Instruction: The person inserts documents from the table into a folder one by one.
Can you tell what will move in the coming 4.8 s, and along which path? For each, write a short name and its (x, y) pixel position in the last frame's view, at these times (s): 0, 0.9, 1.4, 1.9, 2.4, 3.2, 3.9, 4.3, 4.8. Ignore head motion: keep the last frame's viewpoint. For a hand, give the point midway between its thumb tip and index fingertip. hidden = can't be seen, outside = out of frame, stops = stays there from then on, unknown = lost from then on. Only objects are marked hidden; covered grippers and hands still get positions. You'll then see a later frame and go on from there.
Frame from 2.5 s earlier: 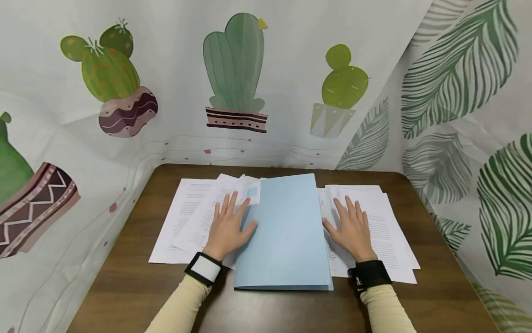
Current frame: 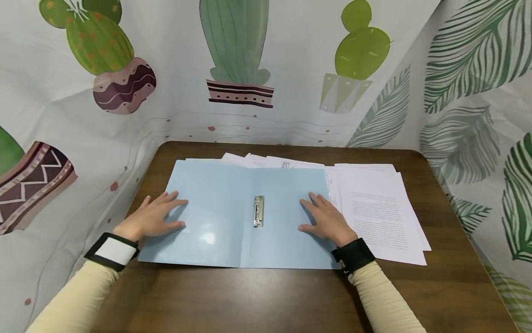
left hand: (184, 212) (246, 224) stops

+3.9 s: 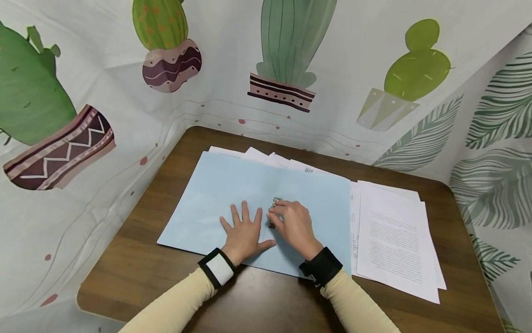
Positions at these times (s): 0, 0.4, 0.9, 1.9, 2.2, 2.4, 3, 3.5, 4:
right hand: (264, 213) (271, 194) (274, 187) (273, 187) (275, 183) (287, 178) (387, 196) (409, 222) (410, 222)

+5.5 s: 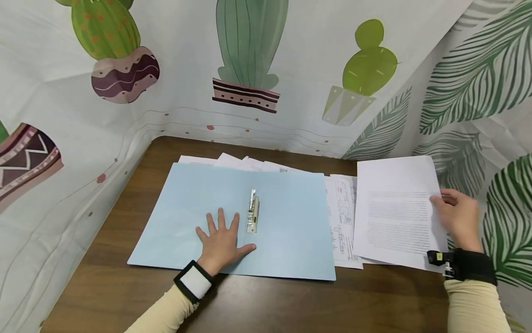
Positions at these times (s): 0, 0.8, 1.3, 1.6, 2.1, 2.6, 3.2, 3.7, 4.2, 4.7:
printed text sheet: (398, 212) (405, 196) (383, 192) (365, 191) (338, 195) (315, 205) (300, 216) (293, 220) (291, 224) (290, 223)
right hand: (433, 194) (441, 180) (415, 177) (395, 175) (364, 179) (339, 187) (322, 198) (319, 202) (313, 205) (313, 206)

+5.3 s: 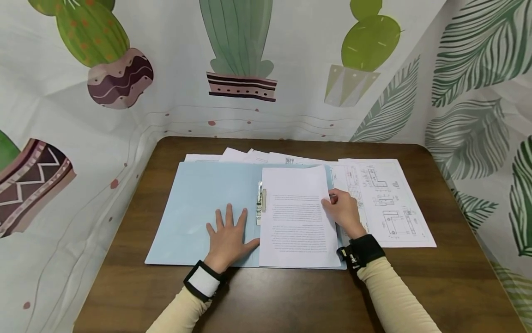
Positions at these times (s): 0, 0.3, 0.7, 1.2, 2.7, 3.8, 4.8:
technical drawing sheet: (387, 202) (387, 202) (387, 202) (387, 202) (387, 202) (387, 202) (373, 201)
right hand: (322, 197) (323, 193) (321, 193) (320, 195) (319, 196) (377, 178) (394, 190)

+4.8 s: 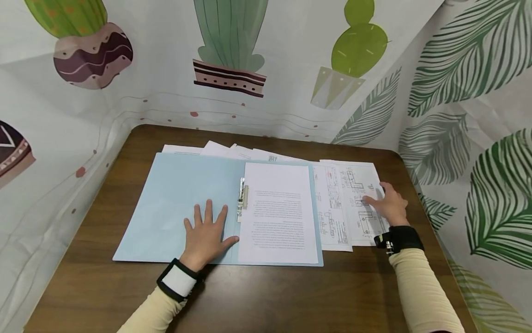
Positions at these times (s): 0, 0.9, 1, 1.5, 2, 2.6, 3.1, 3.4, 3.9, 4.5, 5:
technical drawing sheet: (358, 203) (358, 202) (358, 202) (359, 202) (358, 202) (360, 202) (360, 203) (361, 203) (361, 203) (366, 201) (387, 194)
right hand: (370, 191) (367, 193) (367, 193) (367, 193) (368, 191) (375, 190) (385, 194) (383, 196) (383, 196) (393, 192) (419, 182)

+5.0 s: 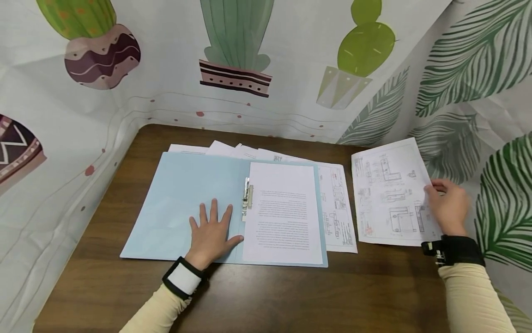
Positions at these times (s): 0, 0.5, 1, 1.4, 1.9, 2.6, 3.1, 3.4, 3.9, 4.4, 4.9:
technical drawing sheet: (393, 195) (409, 185) (416, 177) (410, 174) (394, 178) (367, 181) (348, 187) (337, 191) (321, 196) (310, 200) (301, 204)
right hand: (427, 183) (448, 174) (460, 170) (452, 172) (430, 175) (400, 177) (378, 182) (366, 184) (349, 188) (337, 191) (327, 194)

